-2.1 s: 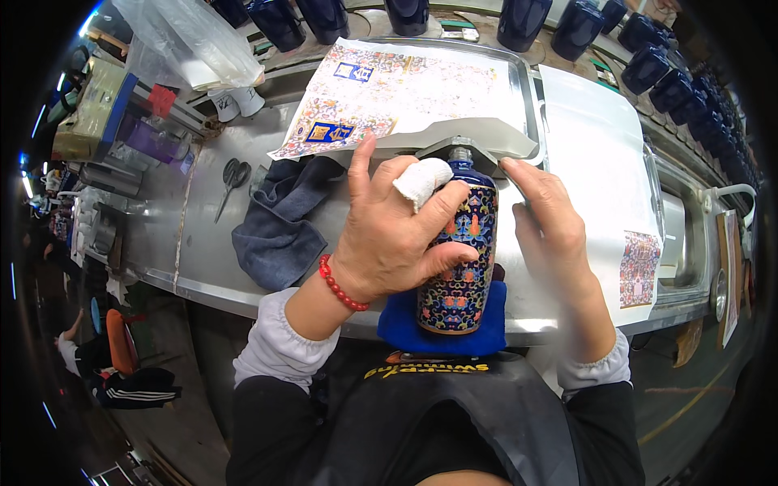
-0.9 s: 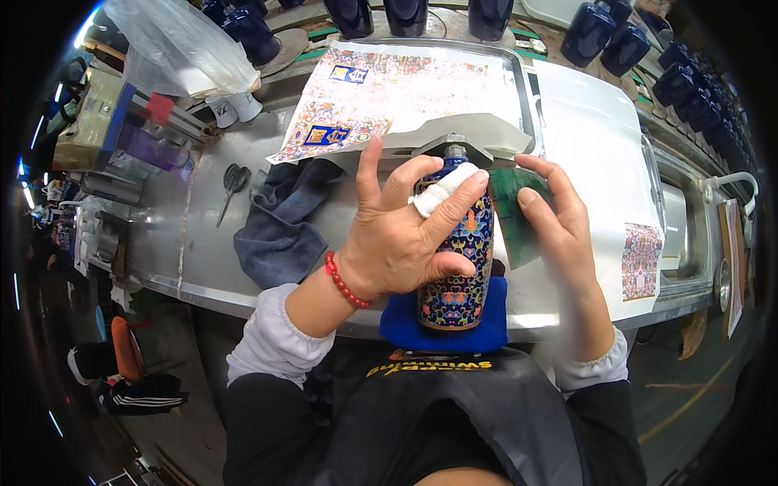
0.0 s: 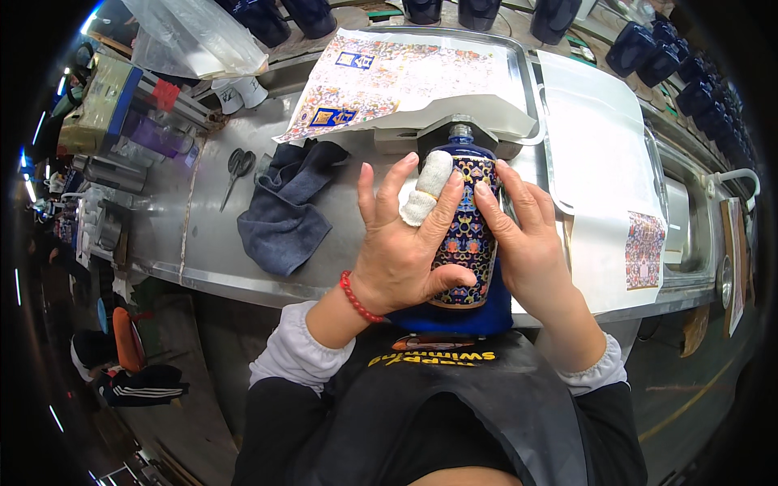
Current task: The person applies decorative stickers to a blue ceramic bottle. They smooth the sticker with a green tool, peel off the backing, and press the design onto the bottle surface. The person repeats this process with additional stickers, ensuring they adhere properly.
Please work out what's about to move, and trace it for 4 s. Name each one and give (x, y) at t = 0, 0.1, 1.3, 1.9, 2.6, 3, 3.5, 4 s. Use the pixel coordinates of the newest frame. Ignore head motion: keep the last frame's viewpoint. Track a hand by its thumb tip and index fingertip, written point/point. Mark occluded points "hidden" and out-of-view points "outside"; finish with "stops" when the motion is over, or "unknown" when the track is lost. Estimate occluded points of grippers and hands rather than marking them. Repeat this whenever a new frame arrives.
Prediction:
green squeegee card: hidden hidden (510, 191) (510, 193) (509, 193) (522, 191) (457, 254) (533, 217)
left hand: (478, 285)/(454, 181) (479, 289)/(453, 183) (492, 283)/(440, 167) (487, 275)/(445, 166) (501, 295)/(481, 176) (467, 286)/(431, 172) (466, 296)/(438, 186) (478, 322)/(459, 201)
right hand: (503, 232)/(477, 190) (502, 230)/(477, 188) (505, 229)/(484, 171) (507, 228)/(482, 172) (505, 227)/(485, 174) (519, 204)/(517, 170) (476, 270)/(453, 261) (539, 204)/(538, 189)

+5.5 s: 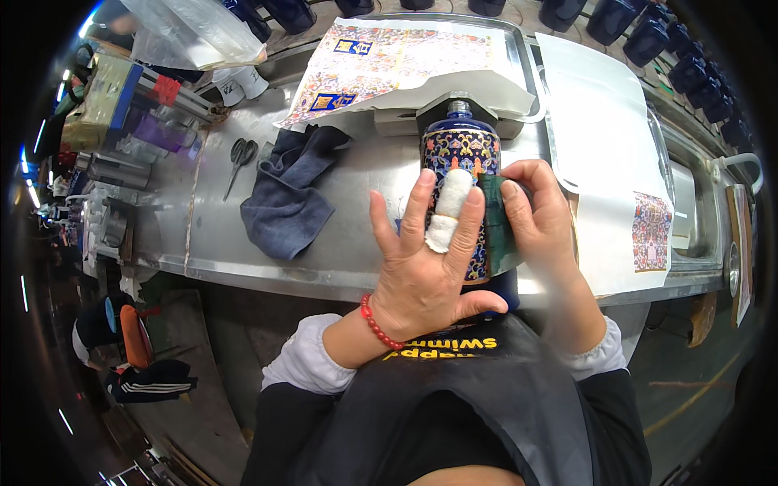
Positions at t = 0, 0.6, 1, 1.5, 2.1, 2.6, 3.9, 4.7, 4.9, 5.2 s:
green squeegee card: (498, 221) (512, 205) (478, 197) (516, 201) (451, 248) (504, 248) (535, 225) (488, 221) (506, 163) (534, 170)
left hand: (511, 309)/(474, 192) (471, 276)/(428, 195) (475, 278)/(427, 189) (472, 280)/(420, 190) (466, 282)/(414, 189) (467, 283)/(409, 187) (465, 249)/(482, 170) (455, 349)/(471, 286) (462, 298)/(473, 235) (474, 193)/(486, 143)
right hand: (503, 186)/(505, 176) (520, 178)/(525, 144) (487, 175)/(493, 154) (519, 173)/(526, 156) (477, 240)/(465, 236) (498, 283)/(493, 267) (534, 218)/(536, 212) (491, 218)/(491, 201) (508, 162)/(512, 149) (522, 181)/(527, 167)

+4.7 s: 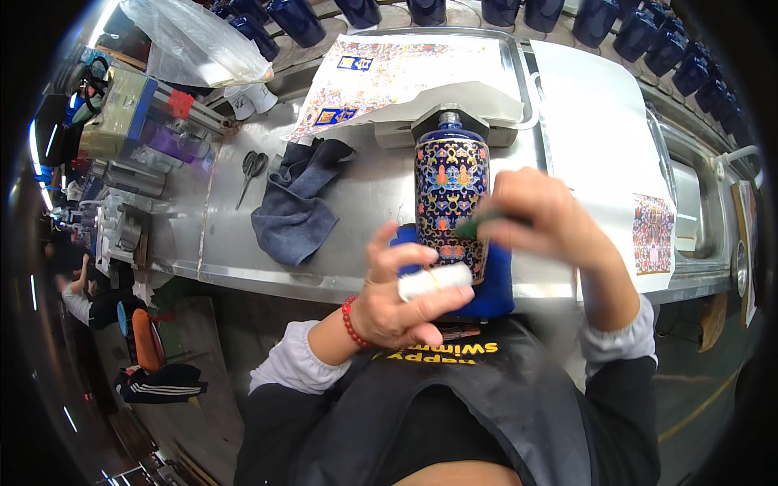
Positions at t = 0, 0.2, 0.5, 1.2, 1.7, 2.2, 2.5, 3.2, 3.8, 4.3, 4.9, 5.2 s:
blue bottle with floral pattern: (452, 200) (453, 202) (455, 206) (454, 203) (448, 218) (410, 254) (393, 274) (311, 352) (279, 361) (276, 354) (292, 388) (339, 385)
green squeegee card: (477, 225) (494, 169) (524, 176) (539, 221) (501, 269) (498, 276) (467, 309) (407, 364) (360, 370) (349, 358) (343, 366) (340, 371)
left hand: (445, 347)/(463, 288) (452, 298)/(465, 239) (460, 198)/(474, 151) (412, 109)/(457, 130) (432, 120)/(453, 132) (301, 164)/(338, 148) (247, 220)/(283, 193) (217, 372)/(222, 350) (213, 376)/(219, 366) (223, 373)/(225, 364) (239, 404)/(238, 399) (296, 360)/(303, 356)
right hand: (480, 222)/(479, 206) (497, 168)/(499, 155) (514, 186)/(517, 173) (537, 238)/(531, 201) (481, 286)/(506, 233) (474, 298)/(490, 238) (478, 304)/(466, 222) (375, 324)/(348, 330) (329, 340)/(316, 349) (320, 333)/(313, 342) (343, 349)/(330, 341) (350, 367)/(336, 369)

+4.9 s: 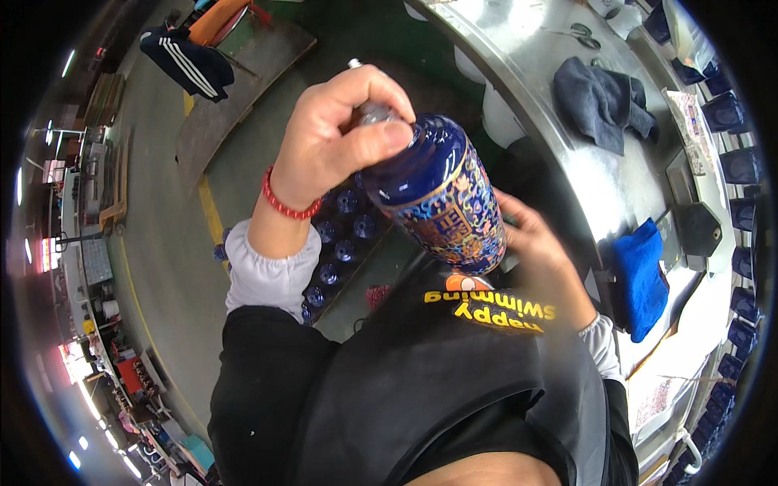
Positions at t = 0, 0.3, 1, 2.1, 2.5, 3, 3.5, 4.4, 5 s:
blue bottle with floral pattern: (438, 192) (466, 244) (487, 249) (385, 129) (390, 157) (375, 155) hidden hidden hidden
green squeegee card: (499, 235) (507, 238) (490, 216) (674, 231) (699, 274) (742, 267) (724, 278) (682, 299) (679, 306)
plain blue ceramic bottle: hidden hidden hidden hidden hidden (753, 207) (743, 216) (671, 270) (676, 258)
left hand: (402, 132)/(399, 124) (468, 174)/(468, 179) (511, 181)/(508, 184) (386, 124)/(376, 122) (392, 154)/(380, 153) (381, 153)/(368, 143) (404, 94)/(400, 75) (715, 244)/(704, 266) (713, 214)/(707, 256)
right hand: (504, 220)/(488, 197) (515, 246)/(517, 236) (503, 238)/(505, 225) (690, 220)/(687, 192) (715, 257)/(719, 239) (754, 239)/(757, 230) unknown

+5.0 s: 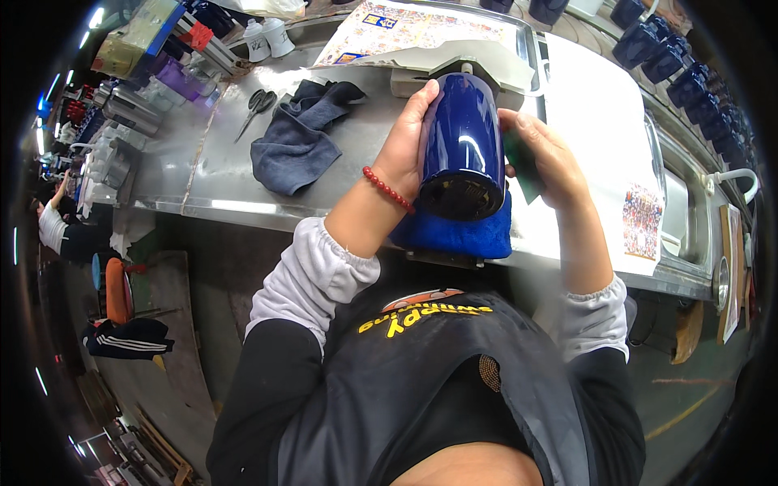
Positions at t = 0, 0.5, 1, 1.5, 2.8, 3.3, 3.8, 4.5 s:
plain blue ceramic bottle: (462, 146) (462, 152) (439, 141) (472, 135) stops
large white backing sheet: (598, 140) (598, 140) (598, 140) (598, 140) (619, 178) (616, 185) (642, 157) (604, 177)
colorful patterned decal: (642, 221) (642, 221) (642, 221) (642, 221) hidden hidden (632, 159) (637, 224)
left hand: (428, 76)/(481, 101) (455, 97)/(474, 109) (430, 92)/(426, 80) (538, 255)/(557, 238) (593, 210)/(600, 209) (568, 232)/(577, 232) (662, 153)/(661, 149) (568, 236)/(575, 231)
right hand: (518, 118)/(493, 116) (497, 173)/(498, 137) (583, 224)/(582, 198) (644, 260)/(645, 233) (667, 223)/(662, 224) (662, 218)/(656, 221) (674, 200)/(663, 203) (655, 208)/(656, 212)

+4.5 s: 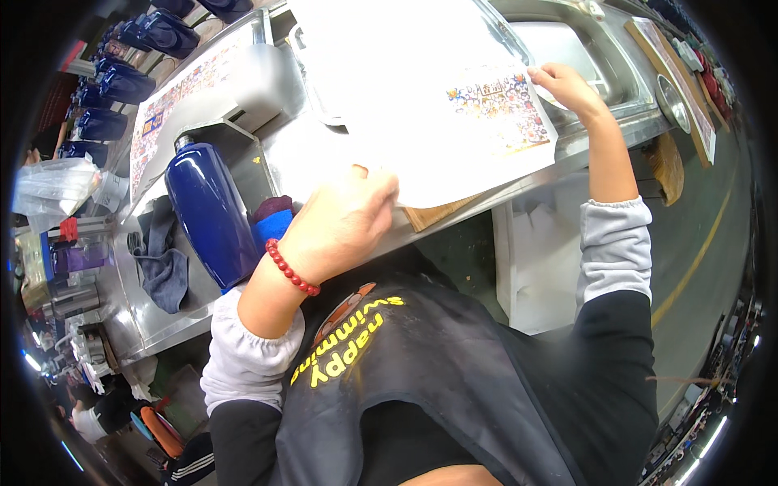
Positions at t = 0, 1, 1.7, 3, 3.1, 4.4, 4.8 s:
green squeegee card: hidden hidden hidden (692, 170) (693, 176) (670, 249) (681, 351)
large white backing sheet: (419, 91) (426, 105) (425, 105) (416, 21) (415, 21) (370, 42) (623, 228)
colorful patterned decal: (498, 113) (503, 111) (513, 113) (653, 127) (653, 136) (648, 213) (672, 314)
left hand: (383, 205)/(390, 192) (458, 95)/(456, 85) (475, 103)/(467, 76) outside outside outside (657, 194)/(665, 162)
right hand: (528, 73)/(537, 76) (532, 69)/(538, 72) (526, 74)/(539, 85) (704, 121)/(702, 118) (704, 128)/(702, 126) (693, 213)/(694, 207) (706, 329)/(710, 322)

